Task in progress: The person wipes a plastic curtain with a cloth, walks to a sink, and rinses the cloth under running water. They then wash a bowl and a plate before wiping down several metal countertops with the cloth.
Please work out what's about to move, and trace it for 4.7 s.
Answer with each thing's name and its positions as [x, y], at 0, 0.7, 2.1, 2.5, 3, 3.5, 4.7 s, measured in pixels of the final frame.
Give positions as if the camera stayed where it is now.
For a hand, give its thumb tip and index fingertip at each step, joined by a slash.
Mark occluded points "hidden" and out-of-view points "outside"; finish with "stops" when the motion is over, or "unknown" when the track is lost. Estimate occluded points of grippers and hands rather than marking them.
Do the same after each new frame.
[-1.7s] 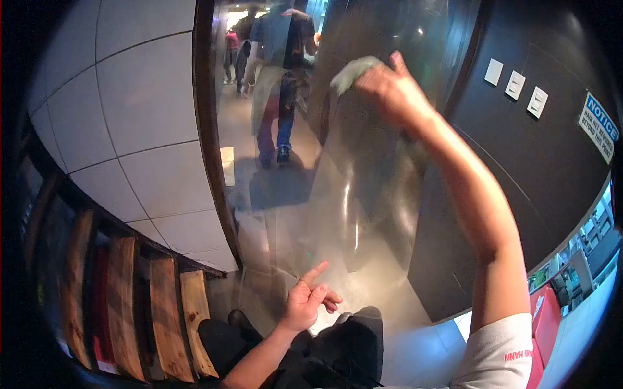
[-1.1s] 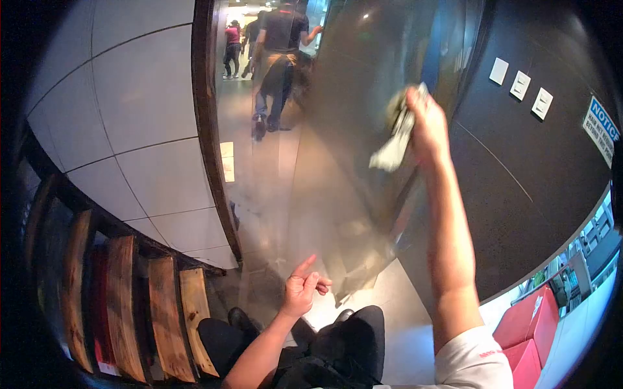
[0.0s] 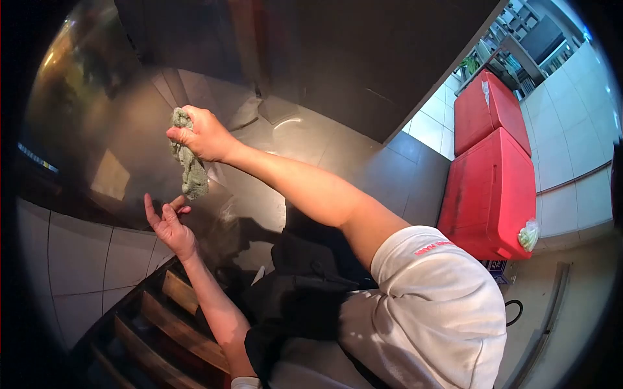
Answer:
green cleaning cloth: [188, 156] [194, 159] [205, 174] [211, 218] [209, 167] hidden [216, 274]
clear plastic strip curtain: [146, 131] [143, 144] [89, 104] [96, 100] [62, 155] [60, 194] [61, 200]
left hand: [165, 205]/[148, 193] [161, 204]/[144, 190] [189, 193]/[119, 186] [182, 186]/[125, 162] [111, 266]/[101, 203] [96, 290]/[92, 230] [127, 265]/[107, 227]
right hand: [169, 134]/[178, 129] [181, 140]/[183, 132] [194, 180]/[197, 168] [204, 228]/[199, 212] [199, 205]/[201, 184] [43, 185]/[43, 161] [200, 259]/[206, 265]

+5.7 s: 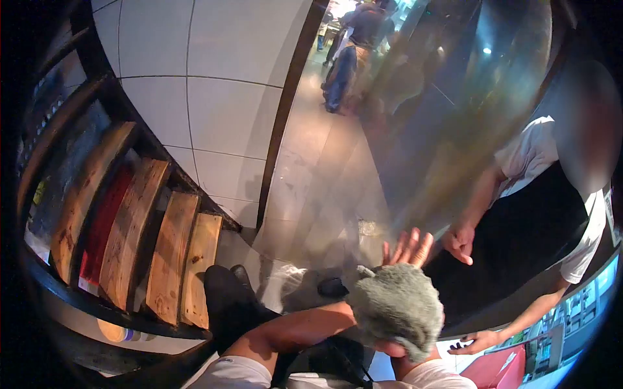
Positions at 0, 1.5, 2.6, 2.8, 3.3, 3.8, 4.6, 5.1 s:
green cleaning cloth: [394, 306] [431, 155] [387, 251] [395, 251] [502, 184] [380, 147] [387, 163] [471, 49]
clear plastic strip curtain: [399, 146] [384, 139] [400, 120] [397, 120] [386, 111] [412, 124] [405, 119] [425, 128]
left hand: [405, 269]/[406, 238] [373, 233]/[384, 212] [338, 195]/[338, 186] [336, 195]/[336, 185] [325, 187]/[325, 176] [362, 219]/[364, 207] [363, 212]/[366, 205] [373, 236]/[377, 222]
right hand: [414, 263]/[418, 237] [434, 149]/[445, 145] [381, 256]/[386, 250] [399, 249]/[401, 242] [512, 173]/[523, 158] [402, 161]/[387, 145] [389, 183]/[377, 163] [486, 65]/[477, 51]

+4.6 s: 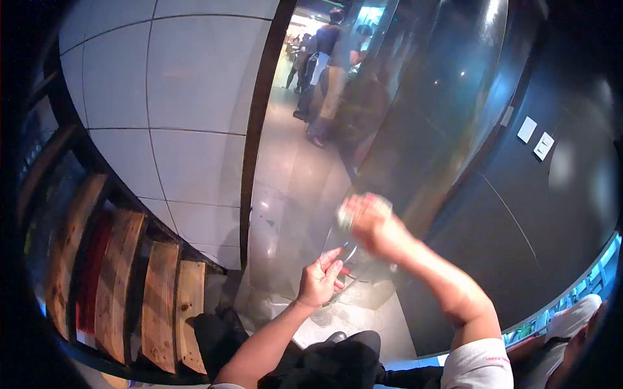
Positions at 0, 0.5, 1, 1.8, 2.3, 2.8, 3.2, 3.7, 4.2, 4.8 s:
green cleaning cloth: [358, 211] [443, 70] [387, 191] [527, 75] [353, 194] [444, 56] [400, 96] [375, 152] [514, 59] [461, 145]
clear plastic strip curtain: [375, 160] [389, 170] [396, 164] [388, 170] [388, 162] [389, 159] [381, 169] [390, 173] [398, 172] [393, 178]
left hand: [339, 264]/[342, 255] [350, 290]/[353, 274] [338, 264]/[339, 250] [313, 286]/[312, 269] [332, 293]/[333, 274] [332, 288]/[334, 271] [334, 266]/[336, 249] [335, 273]/[335, 258] [331, 295]/[331, 277] [340, 279]/[337, 262]
right hand: [363, 232]/[348, 214] [460, 86]/[449, 71] [380, 218]/[369, 200] [514, 88]/[514, 78] [370, 206]/[353, 194] [461, 69]/[454, 63] [406, 118]/[401, 100] [398, 167]/[381, 149] [518, 46]/[510, 47] [471, 142]/[459, 142]

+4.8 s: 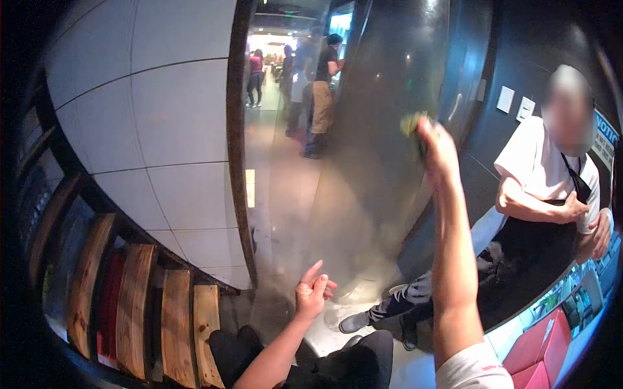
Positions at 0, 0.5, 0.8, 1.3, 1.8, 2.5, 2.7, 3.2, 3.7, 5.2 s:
green cleaning cloth: [414, 128] [357, 307] [346, 328] [346, 329] [329, 192] [315, 250] [391, 219] [300, 69] outside [287, 159]
clear plastic strip curtain: [360, 175] [350, 169] [330, 164] [308, 161] [260, 151] [331, 138] [353, 145] [357, 153] [339, 144] [349, 135]
left hand: [326, 276]/[321, 262] [343, 259]/[337, 244] [287, 205]/[259, 186] [266, 146]/[244, 142] [211, 160]/[202, 152] [324, 143]/[322, 132] [340, 151]/[344, 145] [340, 173]/[330, 142] [306, 159]/[304, 134] [326, 216]/[330, 198]
right hand: [421, 123]/[412, 126] [353, 307]/[358, 305] [350, 320]/[345, 321] [351, 317]/[346, 318] [331, 186]/[328, 185] [322, 242]/[317, 241] [407, 211]/[396, 209] [333, 92]/[316, 74] [332, 11]/[320, 4] [325, 164]/[298, 151]

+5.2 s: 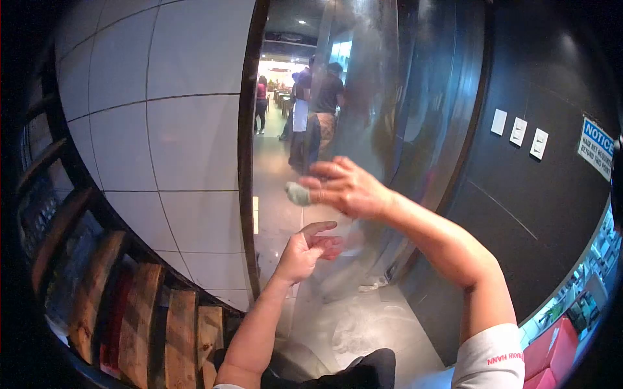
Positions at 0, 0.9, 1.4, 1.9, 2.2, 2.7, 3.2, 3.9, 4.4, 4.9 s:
green cleaning cloth: [298, 194] [327, 316] [376, 291] [357, 353] [379, 317] [400, 284] [343, 177] [317, 304] [340, 156] [310, 299]
clear plastic strip curtain: [350, 170] [336, 196] [346, 200] [354, 209] [351, 213] [344, 213] [334, 228] [329, 226] [335, 241] [328, 239]
left hand: [331, 242]/[334, 226] [302, 254]/[302, 246] [338, 289]/[334, 274] [350, 259]/[339, 244] [351, 246]/[340, 238] [336, 283]/[339, 274] [334, 307]/[339, 293] [309, 309]/[311, 299] [322, 319]/[324, 302] [307, 313]/[308, 302]
right hand: [331, 198]/[307, 187] [329, 310]/[325, 305] [382, 290]/[381, 281] [374, 336]/[362, 331] [401, 308]/[389, 302] [388, 302]/[386, 289] [334, 199]/[327, 184] [324, 321]/[314, 310] [346, 139]/[348, 124] [319, 309]/[313, 296]

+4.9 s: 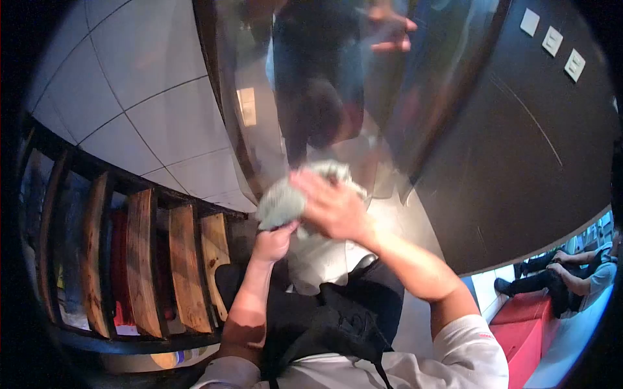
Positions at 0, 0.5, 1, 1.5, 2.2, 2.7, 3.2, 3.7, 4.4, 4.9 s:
green cleaning cloth: [297, 196] [357, 201] [336, 274] [324, 271] [404, 293] [410, 273] outside [430, 285] [344, 110] [309, 49]
clear plastic strip curtain: [326, 117] [326, 137] [279, 134] [279, 134] [279, 134] [279, 134] [279, 134] [279, 134] [279, 134] [219, 29]
left hand: [296, 215]/[297, 199] [286, 212]/[283, 194] [249, 230]/[229, 221] [286, 268]/[281, 265] [202, 258]/[198, 257] [238, 240]/[237, 237] [255, 219]/[254, 222] [259, 260]/[255, 260] [227, 211]/[227, 213] outside
right hand: [311, 210]/[301, 191] [366, 177]/[361, 181] [335, 258]/[339, 267] [326, 256]/[324, 261] [398, 277]/[405, 284] [410, 276]/[414, 283] [357, 384]/outside [431, 278]/[433, 282] [344, 109]/[346, 110] [292, 38]/[290, 35]

